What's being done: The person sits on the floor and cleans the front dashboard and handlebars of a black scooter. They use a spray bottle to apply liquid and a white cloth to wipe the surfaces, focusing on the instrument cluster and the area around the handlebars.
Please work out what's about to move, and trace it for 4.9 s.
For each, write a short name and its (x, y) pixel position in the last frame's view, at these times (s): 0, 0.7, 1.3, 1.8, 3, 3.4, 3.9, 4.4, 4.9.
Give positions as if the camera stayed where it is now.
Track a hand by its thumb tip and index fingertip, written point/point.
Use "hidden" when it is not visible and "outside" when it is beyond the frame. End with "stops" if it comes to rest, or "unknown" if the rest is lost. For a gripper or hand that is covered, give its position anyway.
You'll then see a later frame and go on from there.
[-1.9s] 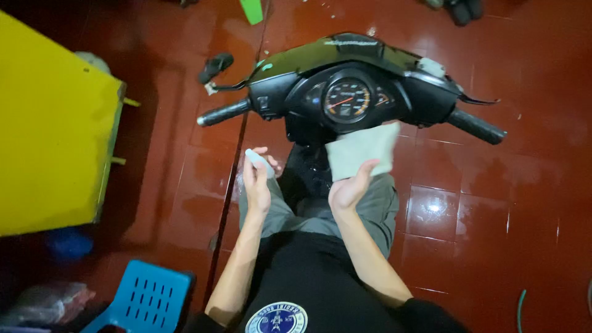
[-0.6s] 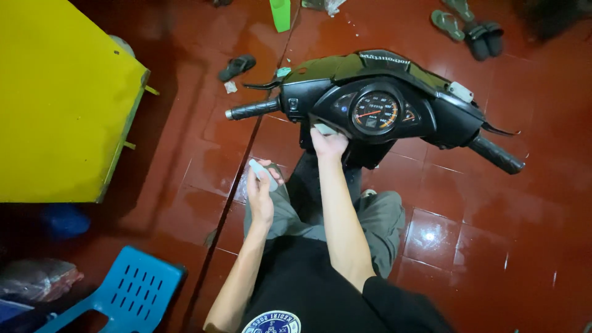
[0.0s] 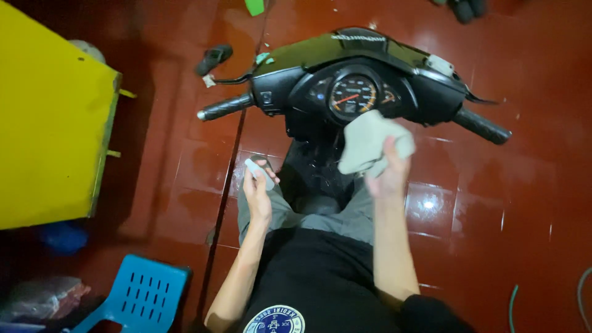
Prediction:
white cloth: (373, 143) (350, 89) (337, 89) (342, 167) (372, 124) (378, 131) (398, 139) (226, 118) (291, 167)
small white spray bottle: (259, 174) (285, 181) (300, 175) (295, 182) (300, 168) (286, 171) (283, 168) (232, 187) (242, 174)
left hand: (256, 168)/(264, 161) (283, 175)/(290, 171) (303, 171)/(307, 166) (295, 176)/(300, 174) (300, 160)/(305, 157) (285, 165)/(289, 160) (282, 162)/(288, 159) (232, 181)/(235, 173) (242, 168)/(247, 161)
right hand: (391, 136)/(394, 127) (331, 112)/(328, 99) (324, 109)/(321, 108) (363, 158)/(357, 157) (389, 121)/(377, 110) (394, 118)/(392, 108) (414, 147)/(417, 134) (239, 134)/(211, 114) (307, 152)/(296, 154)

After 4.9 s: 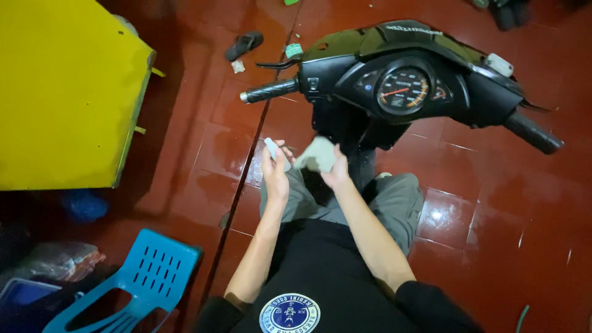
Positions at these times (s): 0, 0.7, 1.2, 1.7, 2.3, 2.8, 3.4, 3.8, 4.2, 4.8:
white cloth: (317, 155) (371, 86) (286, 122) (471, 87) (352, 132) (471, 114) (386, 87) (439, 140) (393, 106) (527, 138)
small white spray bottle: (277, 154) (294, 161) (300, 163) (307, 160) (315, 159) (335, 151) (332, 155) (323, 155) (323, 156) (332, 159)
left hand: (278, 147)/(282, 141) (298, 160)/(303, 156) (305, 160)/(309, 157) (311, 158)/(316, 157) (320, 158)/(323, 155) (341, 150)/(344, 146) (338, 156)/(342, 152) (329, 155)/(332, 152) (329, 155)/(333, 151) (337, 159)/(342, 157)
right hand: (337, 142)/(324, 142) (371, 94)/(384, 80) (289, 105)/(288, 106) (451, 85)/(456, 80) (365, 110)/(362, 110) (465, 102)/(467, 102) (367, 109)/(370, 122) (444, 135)/(457, 133) (360, 121)/(365, 135) (483, 138)/(496, 131)

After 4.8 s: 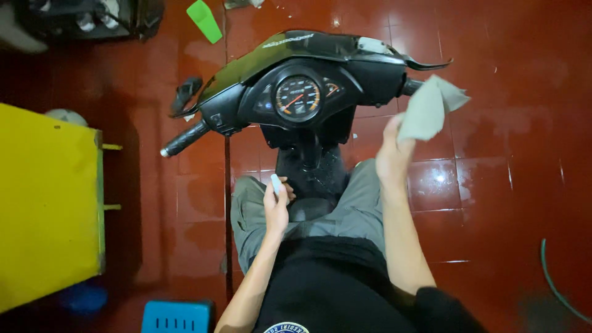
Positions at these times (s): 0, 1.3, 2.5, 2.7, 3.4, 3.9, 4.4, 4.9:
white cloth: (430, 107) (358, 131) (404, 70) (397, 64) (374, 118) (320, 38) (327, 37) (333, 37)
small white spray bottle: (278, 186) (293, 181) (306, 180) (308, 179) (284, 169) (261, 99) (235, 37) (219, 29)
left hand: (282, 184)/(287, 180) (297, 180)/(302, 176) (308, 178)/(314, 172) (311, 178)/(317, 172) (286, 167)/(295, 165) (250, 93)/(273, 90) (246, 22)/(242, 55) (229, 22)/(216, 45)
right hand: (392, 122)/(405, 109) (380, 123)/(371, 117) (390, 83)/(397, 74) (390, 73)/(399, 73) (410, 111)/(412, 106) (324, 56)/(314, 39) (329, 55)/(327, 36) (336, 55)/(337, 35)

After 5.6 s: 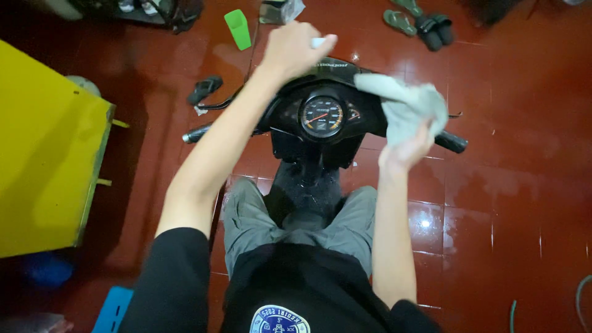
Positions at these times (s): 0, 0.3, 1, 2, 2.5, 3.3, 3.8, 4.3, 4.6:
white cloth: (407, 105) (412, 196) (437, 103) (267, 84) (244, 154) (239, 96) (309, 212) (372, 62) (363, 76)
small white spray bottle: (316, 43) (386, 54) (275, 129) (247, 194) (240, 204) (236, 207) (256, 181) (255, 54) (263, 63)
left hand: (330, 40)/(312, 52) (395, 51)/(372, 55) (291, 125)/(286, 126) (260, 194)/(258, 189) (253, 199)/(251, 199) (248, 205)/(246, 204) (272, 181)/(268, 179) (269, 51)/(265, 54) (275, 60)/(269, 61)
right hand: (429, 115)/(433, 100) (443, 198)/(434, 185) (407, 122)/(411, 108) (234, 105)/(245, 94) (267, 128)/(251, 135) (238, 126)/(223, 105) (324, 195)/(321, 193) (355, 72)/(370, 72) (355, 82)/(358, 90)

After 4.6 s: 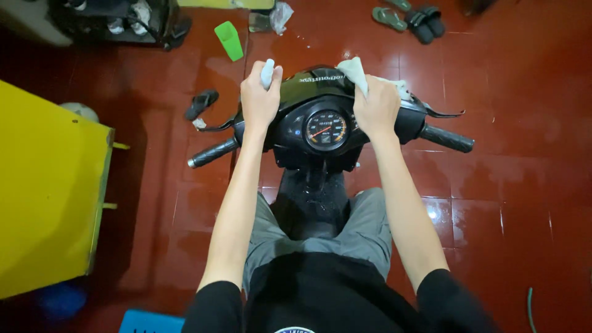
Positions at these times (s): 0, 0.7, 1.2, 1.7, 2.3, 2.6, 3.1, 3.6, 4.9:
white cloth: (365, 78) (362, 75) (362, 77) (364, 74) (360, 78) (362, 79) (357, 80) (329, 78) (379, 71)
small white spray bottle: (267, 73) (262, 71) (262, 71) (260, 76) (258, 75) (258, 76) (252, 76) (251, 157) (287, 87)
left hand: (279, 69)/(273, 70) (273, 66)/(268, 71) (271, 67)/(267, 72) (271, 71)/(267, 77) (267, 71)/(263, 75) (268, 72)/(264, 77) (261, 72)/(258, 76) (262, 147)/(261, 152) (299, 76)/(296, 79)
right hand: (359, 84)/(361, 91) (363, 83)/(364, 86) (363, 86)/(363, 89) (363, 82)/(364, 86) (360, 88)/(360, 85) (360, 88)/(360, 84) (356, 90)/(355, 83) (316, 93)/(313, 80) (362, 79)/(372, 82)

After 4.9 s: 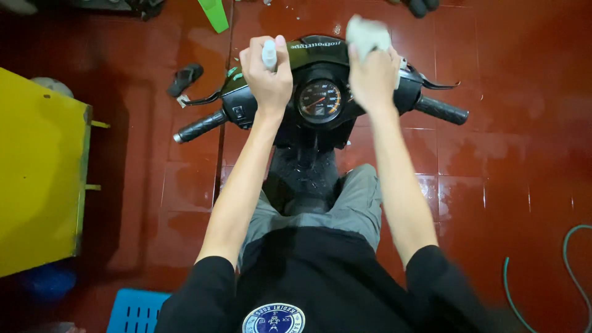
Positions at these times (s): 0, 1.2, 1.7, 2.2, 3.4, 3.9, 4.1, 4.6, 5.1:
white cloth: (370, 39) (474, 92) (402, 61) (408, 61) (470, 70) (491, 75) (423, 78) (410, 84) (410, 76)
small white spray bottle: (269, 55) (343, 61) (345, 63) (347, 63) (346, 61) (402, 76) stops
left hand: (281, 42)/(279, 46) (355, 52)/(351, 60) (358, 55)/(352, 61) (355, 60)/(354, 60) (353, 59)/(352, 55) (410, 72)/(406, 72) (410, 70)/(405, 68) (405, 75)/(404, 69) (405, 77)/(403, 72)
right hand: (352, 48)/(364, 52) (490, 96)/(485, 84) (404, 65)/(398, 62) (408, 64)/(396, 54) (506, 65)/(497, 56) (492, 83)/(484, 79) (412, 86)/(418, 91) (403, 81)/(408, 92) (405, 73)/(411, 94)

